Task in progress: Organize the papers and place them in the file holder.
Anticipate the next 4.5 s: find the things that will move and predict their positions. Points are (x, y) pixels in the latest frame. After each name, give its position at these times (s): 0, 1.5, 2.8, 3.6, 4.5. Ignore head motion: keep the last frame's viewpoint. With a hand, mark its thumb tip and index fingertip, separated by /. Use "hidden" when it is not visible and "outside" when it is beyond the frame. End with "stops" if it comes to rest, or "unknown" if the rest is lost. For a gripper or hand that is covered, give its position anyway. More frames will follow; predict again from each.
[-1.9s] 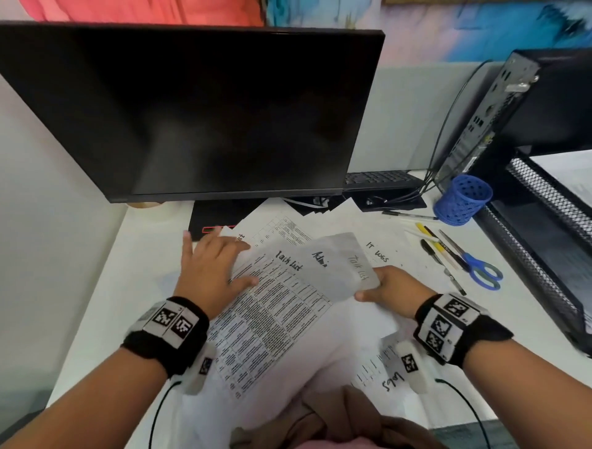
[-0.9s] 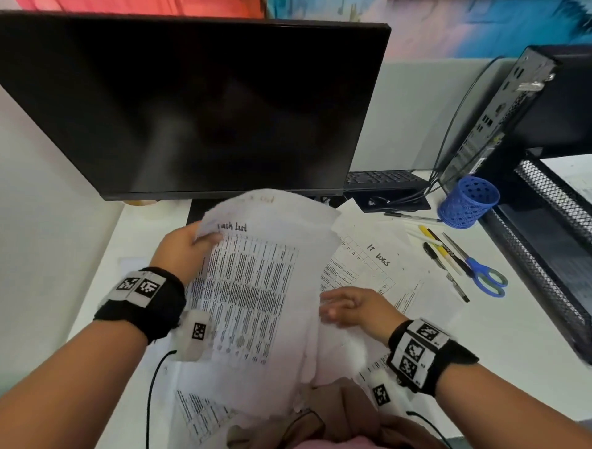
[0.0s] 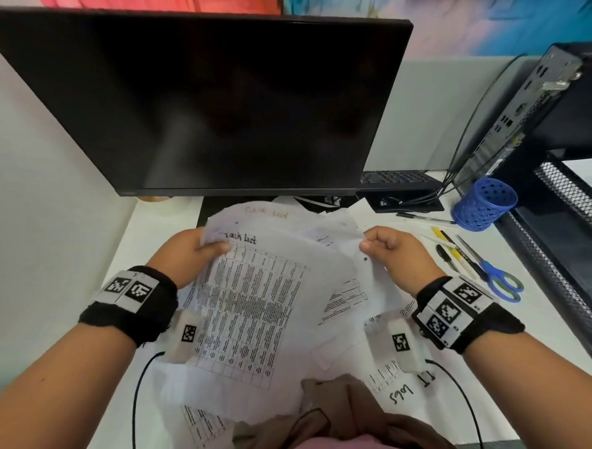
paper stack headed "Task list": (254, 310) (225, 255) (189, 160) (354, 247) (469, 263)
left hand: (231, 240)/(234, 248) (183, 216)/(172, 221) (118, 146)/(110, 152) (298, 214)/(279, 193) (435, 290)/(417, 248)
right hand: (361, 241)/(359, 250) (413, 283)/(409, 285) (468, 293)/(463, 289) (455, 281)/(446, 284) (531, 258)/(524, 227)

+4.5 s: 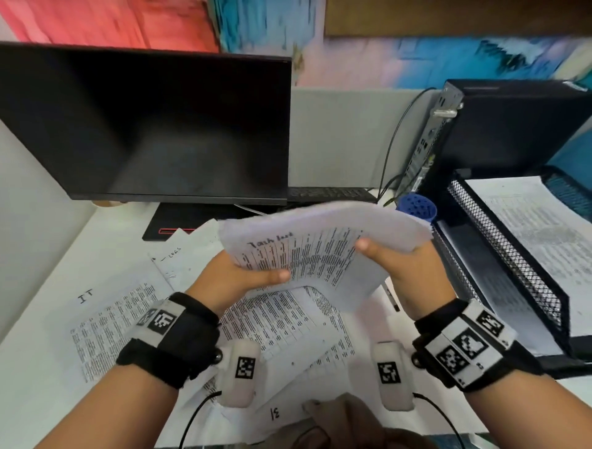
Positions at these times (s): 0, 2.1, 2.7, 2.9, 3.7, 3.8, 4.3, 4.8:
paper stack headed "Task list": (319, 252) hidden hidden hidden (364, 186) stops
paper stack headed "ADMIN": (278, 324) (278, 324) (278, 324) (278, 324) (278, 324) (278, 324) (234, 302) (276, 298)

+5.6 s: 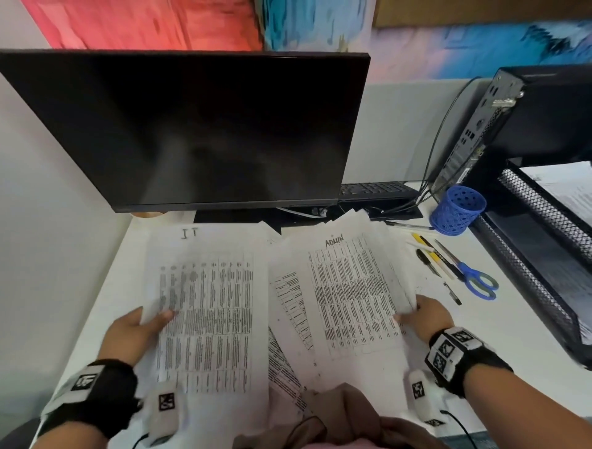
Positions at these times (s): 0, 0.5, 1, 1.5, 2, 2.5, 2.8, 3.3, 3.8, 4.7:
paper stack headed "ADMIN": (352, 292) (413, 286) (378, 292) (323, 285) (293, 304) (300, 323) (286, 262) (309, 320) (315, 339) (348, 296)
left hand: (175, 312)/(173, 316) (268, 255)/(265, 251) (275, 282)/(272, 264) (276, 284)/(284, 313) (275, 326)/(272, 307) (280, 341)/(279, 312) (268, 277)/(260, 254) (284, 332)/(286, 301) (279, 344)/(288, 318) (307, 287)/(303, 239)
right hand: (396, 315)/(404, 312) (451, 327)/(457, 339) (411, 343)/(412, 341) (362, 323)/(361, 323) (383, 319)/(382, 291) (391, 309)/(381, 305) (368, 305)/(358, 291) (400, 322)/(430, 315) (405, 318)/(422, 318) (441, 282)/(446, 281)

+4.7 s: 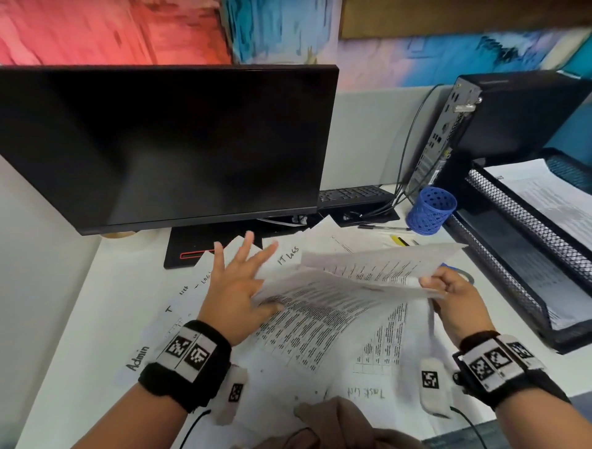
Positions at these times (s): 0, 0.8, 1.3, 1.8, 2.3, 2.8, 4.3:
paper stack headed "ADMIN": (333, 305) (321, 317) (290, 322) (266, 327) (277, 313) (288, 307) (394, 262)
left hand: (291, 300)/(284, 252) (269, 313)/(270, 301) unknown
right hand: (422, 283)/(426, 282) (434, 260)/(426, 268) (407, 299)/(394, 298) (329, 335)/(339, 335) (341, 327)/(344, 331) (340, 302)/(340, 287) (448, 227)/(462, 191)

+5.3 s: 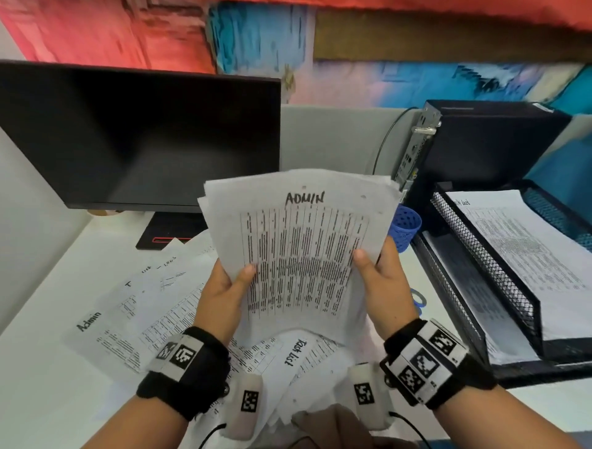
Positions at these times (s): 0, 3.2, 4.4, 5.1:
paper stack headed "ADMIN": (301, 261) (356, 182) stops
mixed stack of "Task list" and "IT logs" sheets: (264, 356) (264, 356) (180, 343) (164, 308)

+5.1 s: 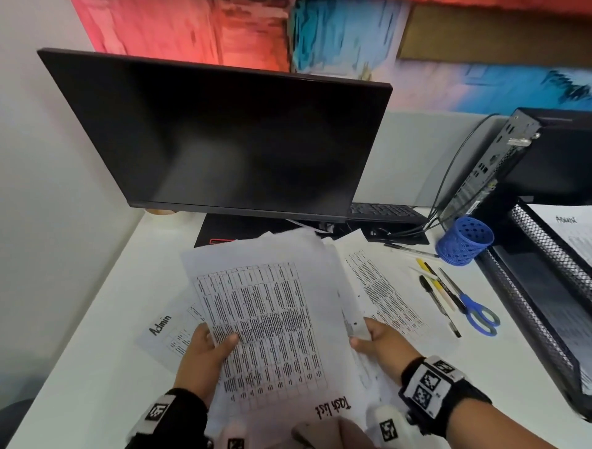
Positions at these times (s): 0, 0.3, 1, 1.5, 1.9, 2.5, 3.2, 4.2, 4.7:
mixed stack of "Task list" and "IT logs" sheets: (268, 329) (271, 354) (262, 353) (273, 330) (292, 332) (295, 355) (290, 374) (277, 302) hidden
left hand: (238, 334)/(223, 318) (246, 370)/(243, 348) (236, 357)/(229, 347) (238, 332)/(238, 329) (245, 320)/(246, 294) (260, 349)/(249, 340) (249, 365)/(255, 359) (239, 299)/(207, 291) unknown
right hand: (350, 341)/(344, 331) (379, 317)/(369, 304) (352, 316)/(350, 313) (358, 312)/(354, 309) (389, 269)/(379, 268) (388, 322)/(392, 299) (365, 335)/(381, 314) (339, 319)/(335, 328) (390, 333)/(403, 296)

